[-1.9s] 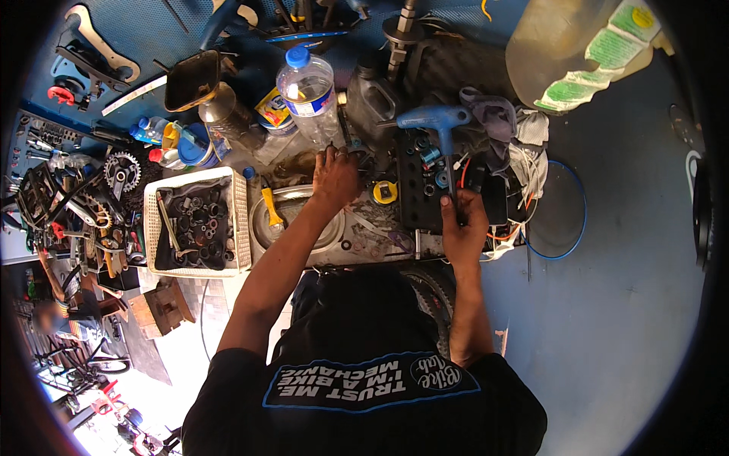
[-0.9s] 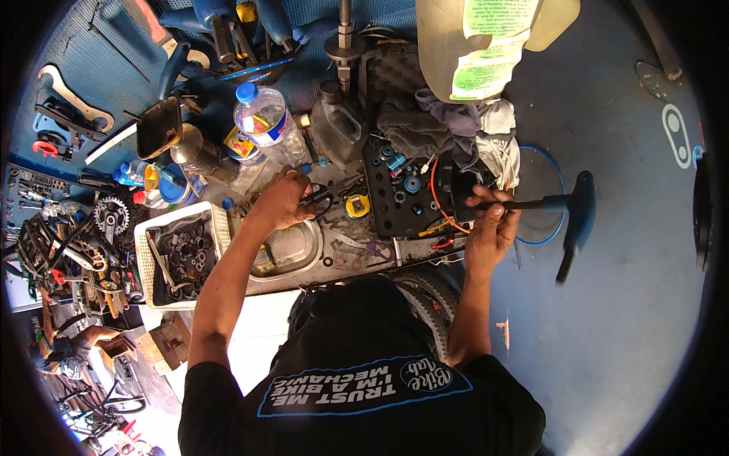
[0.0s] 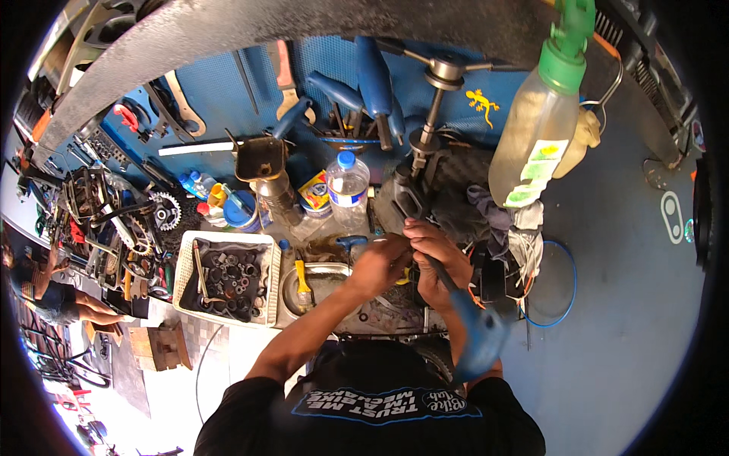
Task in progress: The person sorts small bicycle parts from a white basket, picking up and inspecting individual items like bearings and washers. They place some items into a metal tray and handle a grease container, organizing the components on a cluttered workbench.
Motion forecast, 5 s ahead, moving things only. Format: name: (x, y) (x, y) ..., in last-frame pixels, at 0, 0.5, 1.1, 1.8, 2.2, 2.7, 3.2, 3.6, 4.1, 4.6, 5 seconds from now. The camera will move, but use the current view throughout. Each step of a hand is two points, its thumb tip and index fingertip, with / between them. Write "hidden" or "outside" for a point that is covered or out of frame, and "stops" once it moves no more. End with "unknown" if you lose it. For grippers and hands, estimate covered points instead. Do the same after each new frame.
large blue T-handle hex wrench: (469, 319) (233, 168) (189, 94) (344, 62) stops
dark-handled pliers: (407, 211) (287, 177) (294, 99) hidden hidden hidden hidden hidden hidden hidden hidden
oval metal tray: (323, 288) (323, 288) (323, 288) (323, 288) (323, 288) (323, 288) (323, 288) (323, 284) (323, 258) (324, 247) (326, 282)
yellow paintbrush: (302, 279) (302, 279) (302, 279) (302, 279) (302, 279) (302, 279) (302, 279) (302, 274) (300, 243) (302, 231) (303, 272)
left hand: (399, 261)/(402, 246) (312, 207)/(296, 177) (301, 104)/(290, 95) (321, 97)/(324, 84) (320, 100)/(324, 95) (313, 181)/(310, 165) (293, 316)/(280, 310) (295, 309)/(286, 303) (280, 274)/(273, 271) (276, 258)/(271, 255) (298, 310)/(286, 300)
right hand: (409, 252)/(413, 240) (296, 199)/(295, 172) (369, 194)/(376, 172) (408, 210)/(414, 193) (403, 224)/(409, 207) (392, 255)/(396, 239) (350, 276)/(360, 259) (355, 264)/(358, 252) (358, 229)/(363, 221) (361, 221)/(364, 213) (359, 255)/(362, 251)

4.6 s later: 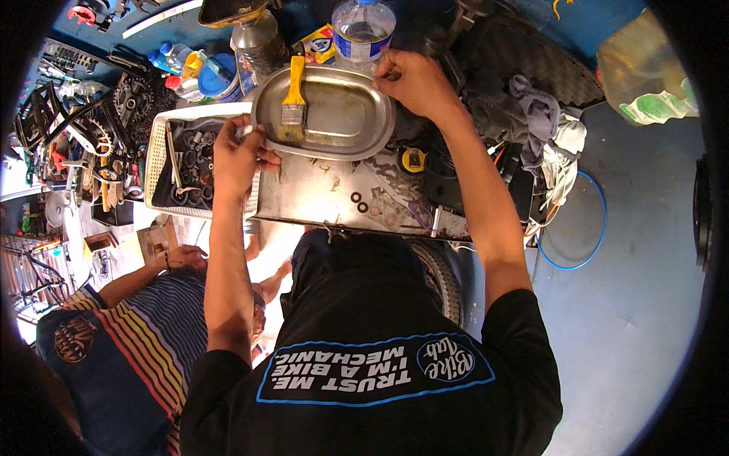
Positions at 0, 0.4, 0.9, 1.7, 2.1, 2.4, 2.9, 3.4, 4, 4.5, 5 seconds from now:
oval metal tray: (323, 112) (322, 157) (325, 177) (326, 178) (328, 177) (349, 166) (347, 164) (347, 164) (347, 164) (389, 198) (386, 193)
yellow paintbrush: (295, 89) (295, 145) (302, 163) (305, 162) (309, 161) (334, 151) (330, 147) (330, 147) (359, 154) (381, 160) (374, 164)
white plastic basket of small parts: (198, 161) (198, 161) (198, 161) (198, 161) (198, 161) (198, 161) (215, 159) (217, 162) (265, 164) (247, 161) (240, 161)
left hand: (261, 126)/(255, 123) (287, 191)/(273, 179) (287, 203)/(276, 191) (273, 203)/(266, 218) (184, 180)/(186, 188) (165, 176)/(165, 184) (160, 174)/(156, 169) (167, 169)/(167, 162) (200, 178)/(199, 163) (198, 184)/(195, 174) (181, 204)/(178, 199)
right hand: (376, 85)/(381, 77) (368, 128)/(372, 123) (383, 144)/(384, 137) (374, 154)/(375, 139) (365, 158)/(366, 141) (389, 149)/(390, 131) (263, 162)/(284, 132) (286, 167)/(298, 127) (337, 171)/(352, 135) (405, 174)/(407, 153) (410, 166)/(411, 154)

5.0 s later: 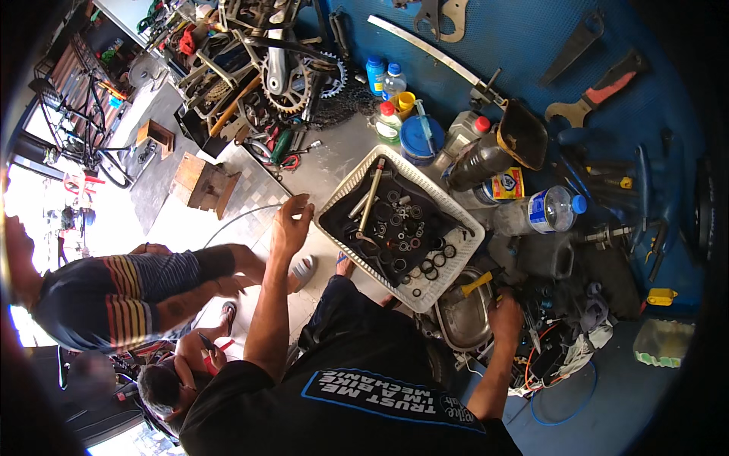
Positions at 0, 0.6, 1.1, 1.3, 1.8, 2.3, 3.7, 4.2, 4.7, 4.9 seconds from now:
yellow paintbrush: (474, 285) (460, 274) (460, 274) (460, 274) (460, 274) hidden hidden hidden hidden hidden
green-handled screwdriver: (281, 145) (281, 145) (321, 172) (331, 178) (315, 169) stops
black rear derailleur: hidden (263, 110) (263, 110) (263, 110) (263, 110) (290, 99) (322, 157) stops
left hand: (310, 205)/(306, 196) (293, 165)/(282, 152) (324, 194)/(315, 183) (330, 199)/(323, 187) (260, 138)/(262, 136) (268, 140)/(273, 117) (315, 132)/(327, 122) (315, 134)/(331, 126) (329, 144)/(350, 131) (328, 150)/(348, 134)
right hand: (495, 302)/(501, 293) (482, 256)/(492, 255) (417, 233)/(431, 227) (404, 227)/(418, 220) (319, 199)/(331, 189) (304, 101)/(336, 107) (339, 164)/(362, 168) (343, 178)/(357, 183) (343, 183)/(355, 190) (340, 188)/(351, 194)

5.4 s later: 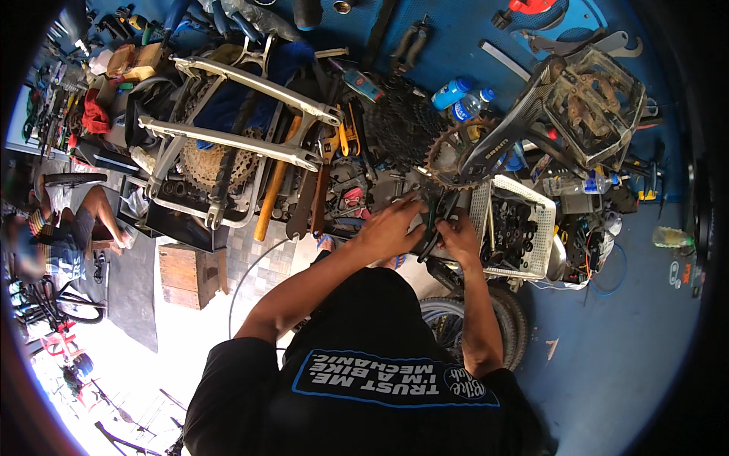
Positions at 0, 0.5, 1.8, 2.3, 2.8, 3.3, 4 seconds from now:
brown-handled wrench: (322, 192) (322, 192) (340, 185) (353, 181) (333, 176) stops
left hand: (418, 230)/(418, 203) (364, 208)/(348, 172) (352, 219)/(327, 200) (381, 225)/(351, 200) (337, 211)/(321, 185) (326, 211)/(313, 185) (365, 226)/(370, 199)

